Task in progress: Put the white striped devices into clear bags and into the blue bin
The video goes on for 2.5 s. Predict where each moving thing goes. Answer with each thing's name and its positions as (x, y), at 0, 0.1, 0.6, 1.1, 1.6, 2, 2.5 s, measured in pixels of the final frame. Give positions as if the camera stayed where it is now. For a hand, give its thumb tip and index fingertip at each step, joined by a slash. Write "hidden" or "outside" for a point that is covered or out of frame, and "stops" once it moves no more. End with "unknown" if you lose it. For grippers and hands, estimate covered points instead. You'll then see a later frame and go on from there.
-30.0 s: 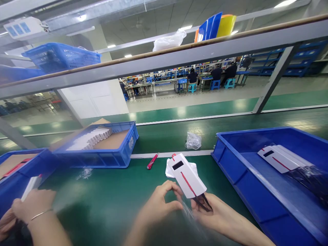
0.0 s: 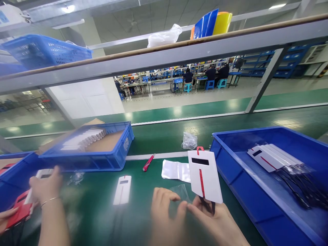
white device with red stripe and black cord: (204, 176) (203, 177) (201, 171) (189, 175) (190, 175) (193, 181) (195, 176)
clear plastic bag: (180, 196) (182, 195) (189, 199) (184, 196) (192, 215) (194, 223) (198, 222)
left hand: (179, 198)/(178, 200) (184, 202)/(183, 207) (186, 199)/(187, 209) (205, 217)/(205, 229) (178, 194)/(181, 193) (189, 209)/(181, 211) (187, 212)/(186, 203)
right hand: (187, 202)/(192, 210) (187, 203)/(192, 212) (196, 198)/(200, 209) (188, 203)/(193, 207) (189, 205)/(195, 210) (192, 219)/(194, 215) (194, 204)/(203, 213)

